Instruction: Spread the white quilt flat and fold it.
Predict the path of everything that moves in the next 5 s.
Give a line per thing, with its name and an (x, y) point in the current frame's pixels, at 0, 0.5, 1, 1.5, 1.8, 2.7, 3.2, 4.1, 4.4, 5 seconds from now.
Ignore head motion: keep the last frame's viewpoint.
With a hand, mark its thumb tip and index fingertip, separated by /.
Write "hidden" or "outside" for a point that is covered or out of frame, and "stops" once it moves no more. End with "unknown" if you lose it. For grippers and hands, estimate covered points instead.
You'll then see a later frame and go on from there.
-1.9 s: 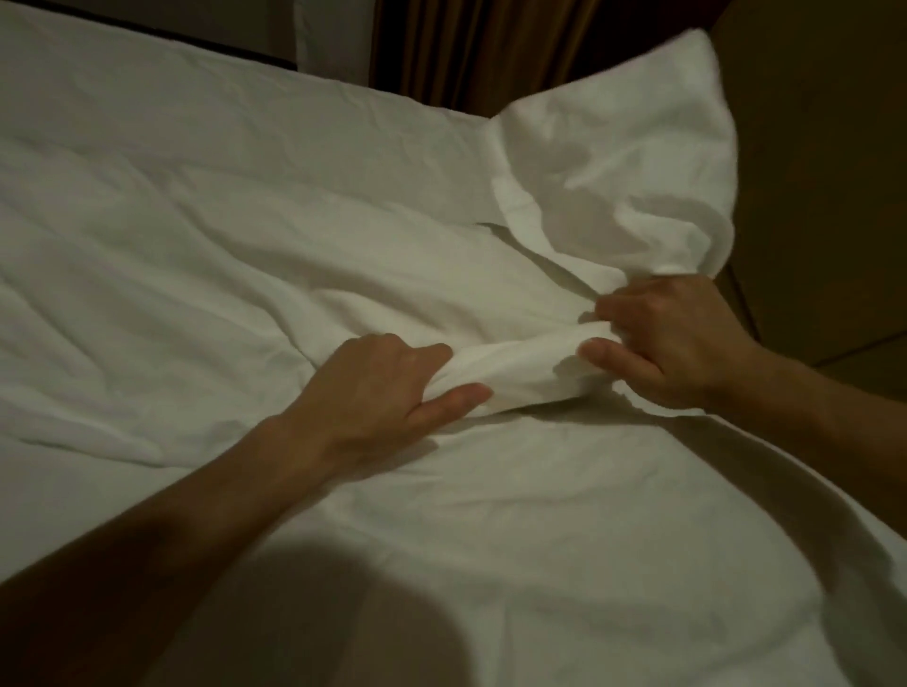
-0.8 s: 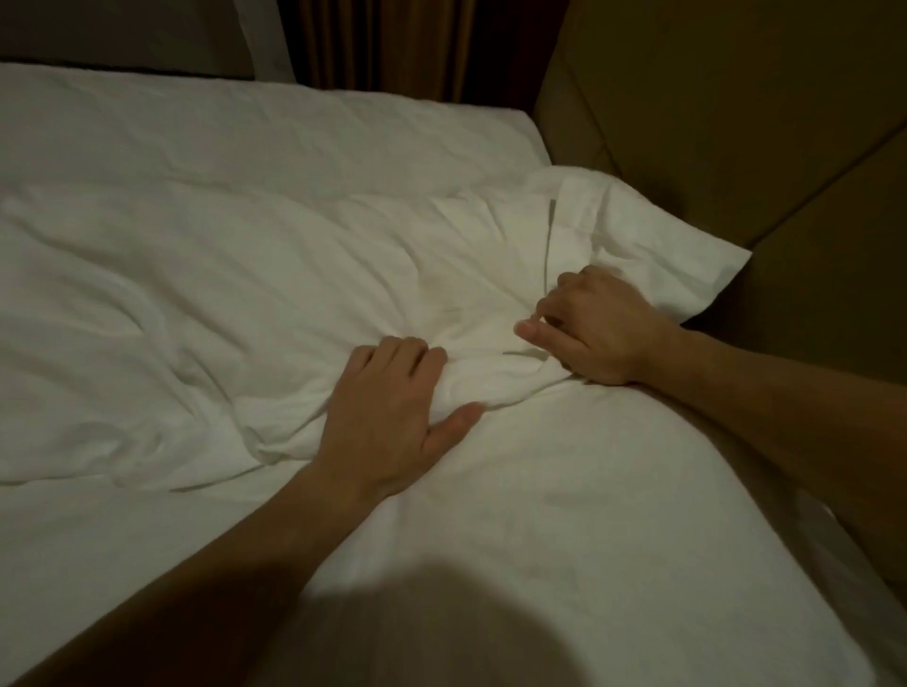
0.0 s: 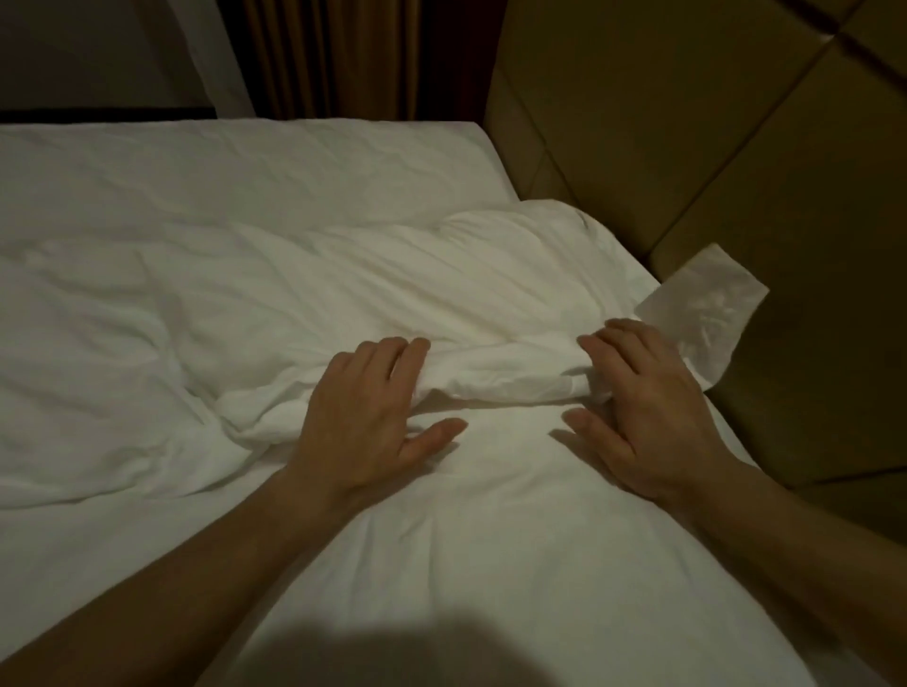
white quilt: (340, 319) (358, 302) (294, 356) hidden hidden outside (201, 479) (357, 280) stops
left hand: (460, 405)/(417, 354) (433, 303)/(380, 334) (500, 322)/(386, 379) unknown
right hand: (561, 400)/(577, 355) (574, 295)/(572, 335) (707, 325)/(668, 372) unknown

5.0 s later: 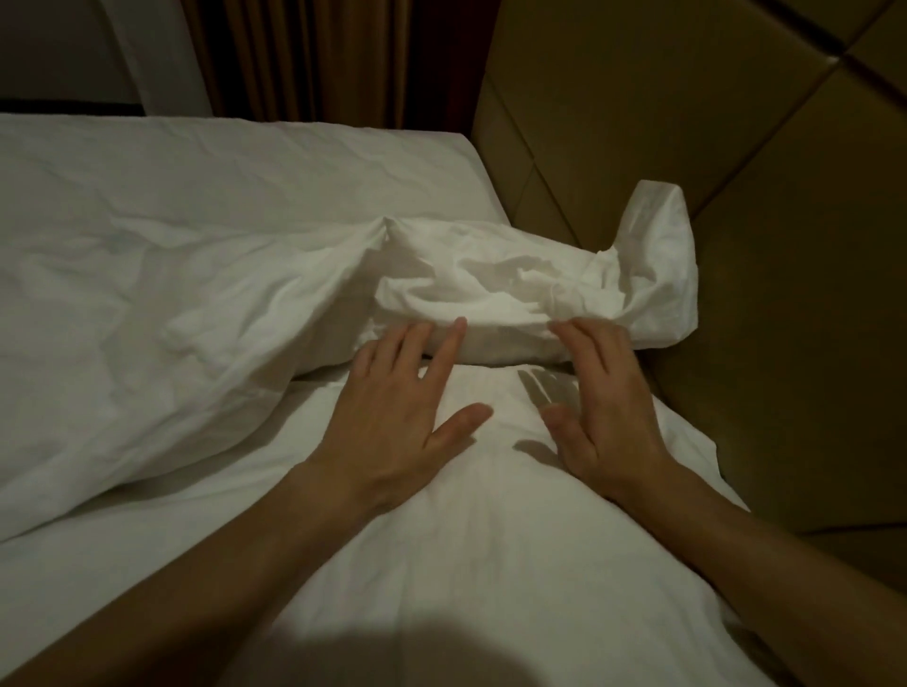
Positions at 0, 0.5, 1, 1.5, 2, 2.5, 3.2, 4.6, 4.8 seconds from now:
white quilt: (312, 312) (315, 291) (317, 210) hidden hidden outside outside outside hidden
left hand: (485, 394)/(458, 316) (447, 305)/(407, 224) (478, 179)/(405, 118) unknown
right hand: (546, 374)/(555, 321) (492, 300)/(522, 286) (587, 125)/(597, 191) unknown

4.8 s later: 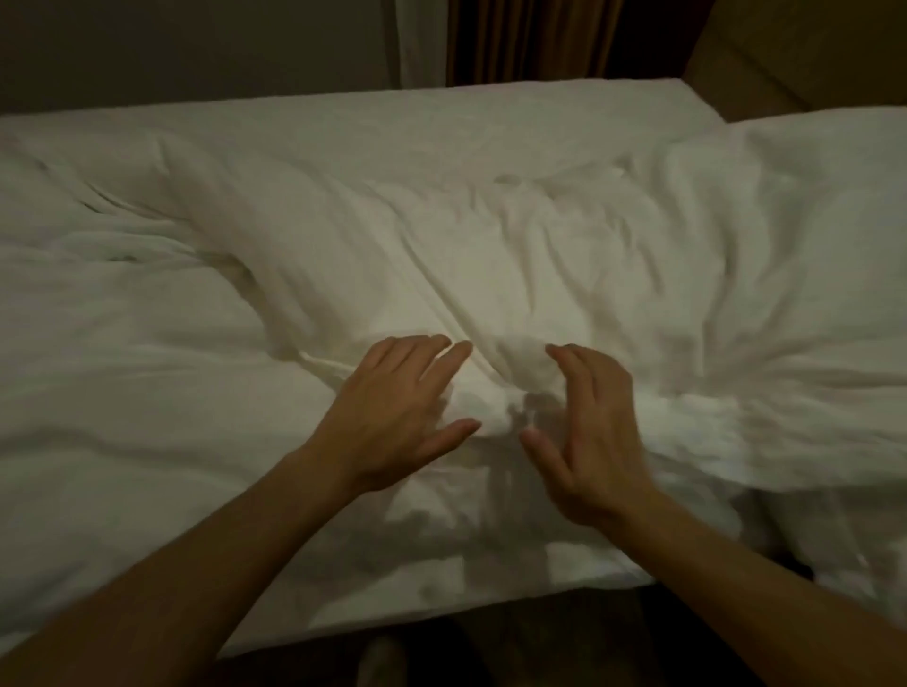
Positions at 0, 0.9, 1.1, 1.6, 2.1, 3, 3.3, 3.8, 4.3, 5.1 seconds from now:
white quilt: (439, 326) (318, 274) (318, 274) (317, 284) (207, 287) (144, 388) outside (151, 323) (201, 339) (113, 411)
left hand: (477, 413)/(459, 345) (328, 293)/(348, 252) (313, 295)/(325, 258) (321, 284)/(311, 292) (187, 269)/(159, 312) (136, 453)/(164, 421) outside (72, 318)/(107, 279) (69, 319)/(83, 322) outside
right hand: (528, 405)/(553, 350) (318, 307)/(380, 304) (326, 309)/(383, 310) (348, 304)/(362, 346) (241, 293)/(296, 350) (154, 466)/(231, 449) outside/(2, 412) (23, 342)/(135, 314) (36, 335)/(118, 365) outside

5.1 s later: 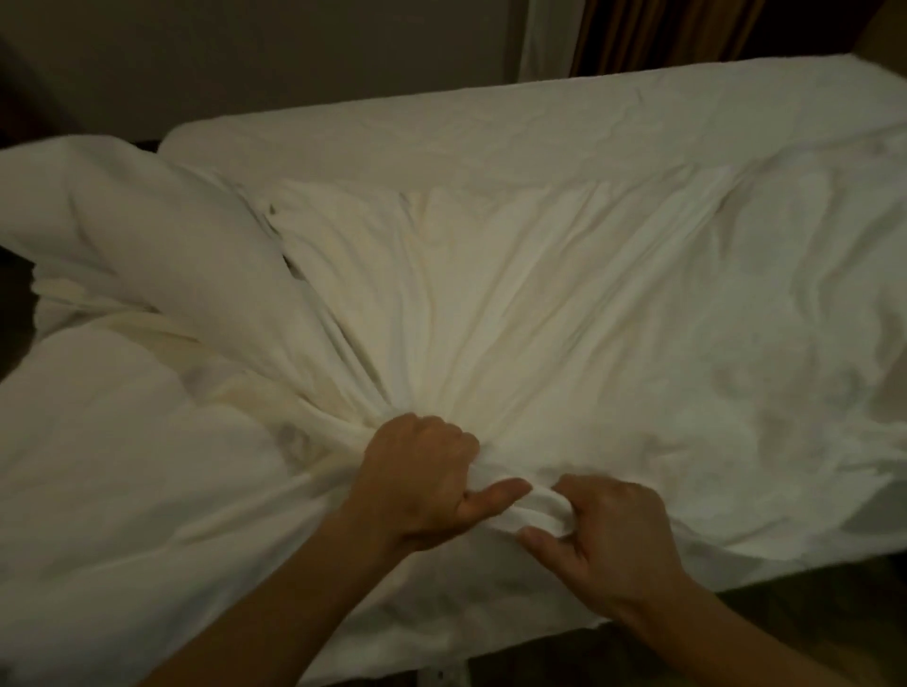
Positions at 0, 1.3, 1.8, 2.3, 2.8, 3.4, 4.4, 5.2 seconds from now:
white quilt: (510, 375) (449, 351) (471, 362) (439, 384) (436, 388) (436, 388) (370, 385) (317, 389)
left hand: (514, 472)/(455, 470) (286, 320)/(302, 286) (250, 330)/(246, 337) outside/(5, 554) outside outside outside/(42, 356) (46, 389)/(95, 347)
right hand: (515, 509)/(550, 515) (231, 322)/(316, 313) (214, 340)/(283, 367) outside/(123, 543) outside/(91, 618) outside (1, 343)/(113, 310) outside/(59, 388)

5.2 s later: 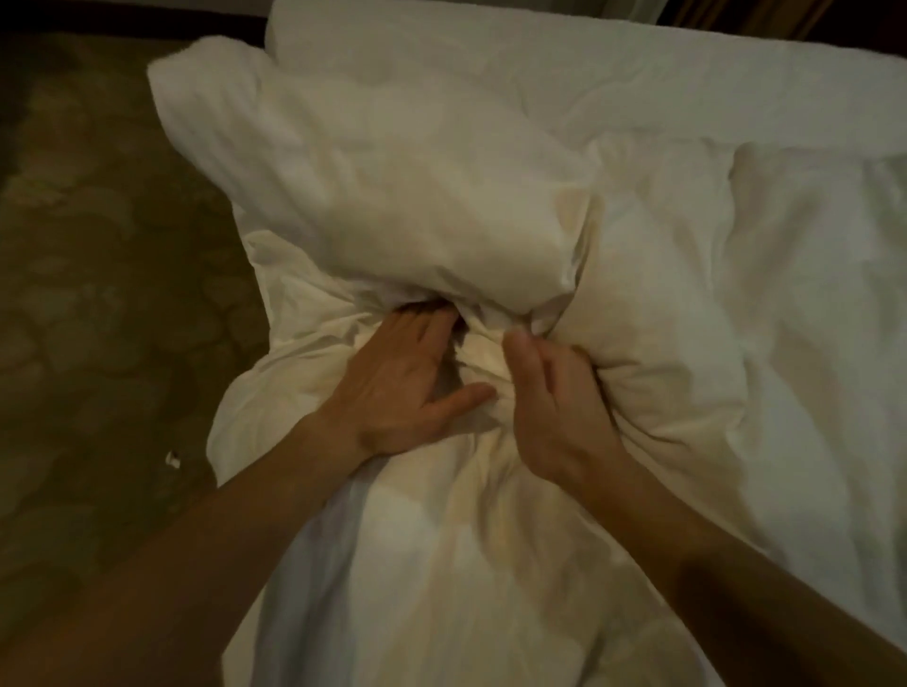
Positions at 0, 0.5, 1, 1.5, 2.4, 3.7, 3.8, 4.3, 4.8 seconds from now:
white quilt: (624, 368) (634, 428) (783, 612) outside (724, 480) (693, 373) (735, 375) stops
left hand: (497, 381)/(463, 315) outside/(437, 573) outside outside (589, 624)/(481, 482) (809, 461)/(701, 366) outside/(791, 360) outside unknown
right hand: (524, 320)/(496, 378) (538, 665)/(509, 599) outside outside/(841, 663) (657, 608)/(627, 451) outside/(824, 382) outside/(894, 379) outside unknown

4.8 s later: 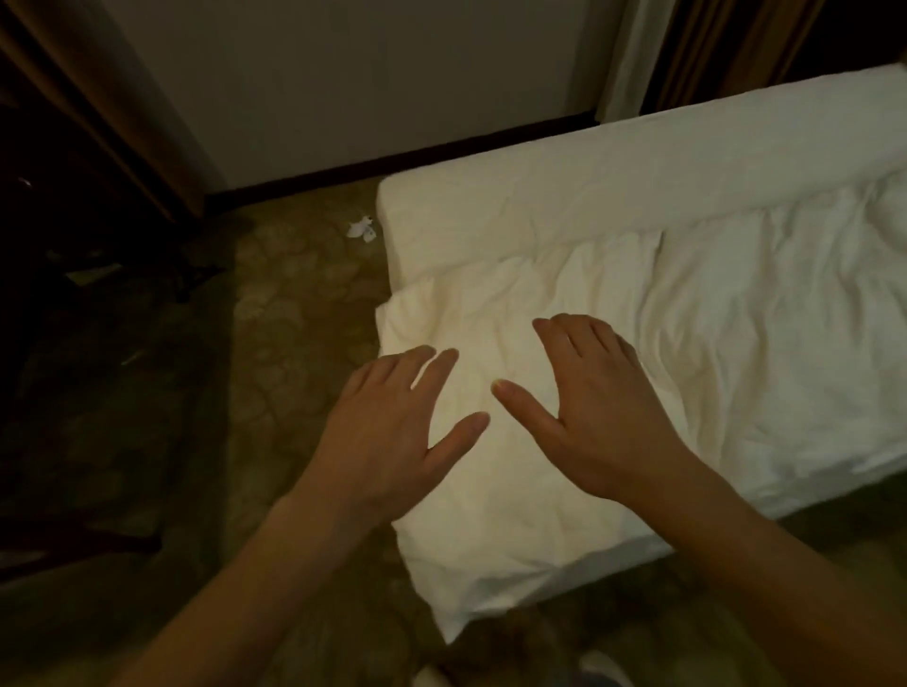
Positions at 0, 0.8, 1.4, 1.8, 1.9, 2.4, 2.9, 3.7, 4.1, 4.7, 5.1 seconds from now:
white quilt: (680, 375) (680, 375) (680, 375) (680, 375) (680, 375) (680, 375) (680, 375) (554, 364) (559, 263) (531, 186) (601, 142)
left hand: (479, 405)/(452, 342) (359, 158)/(394, 141) (359, 83)/(409, 78) (400, 77)/(448, 87) (406, 67)/(453, 79) (427, 52)/(460, 75) (461, 140)/(485, 161) (513, 278)/(529, 302) (500, 190)/(514, 222) (485, 169)/(496, 189) (581, 145)/(592, 160)
right hand: (499, 372)/(532, 319) (371, 160)/(430, 179) (359, 94)/(411, 130) (384, 98)/(414, 150) (387, 89)/(413, 146) (398, 59)/(399, 104) (443, 121)/(438, 161) (516, 275)/(500, 297) (499, 197)/(488, 237) (481, 161)/(474, 193) (567, 128)/(569, 164)

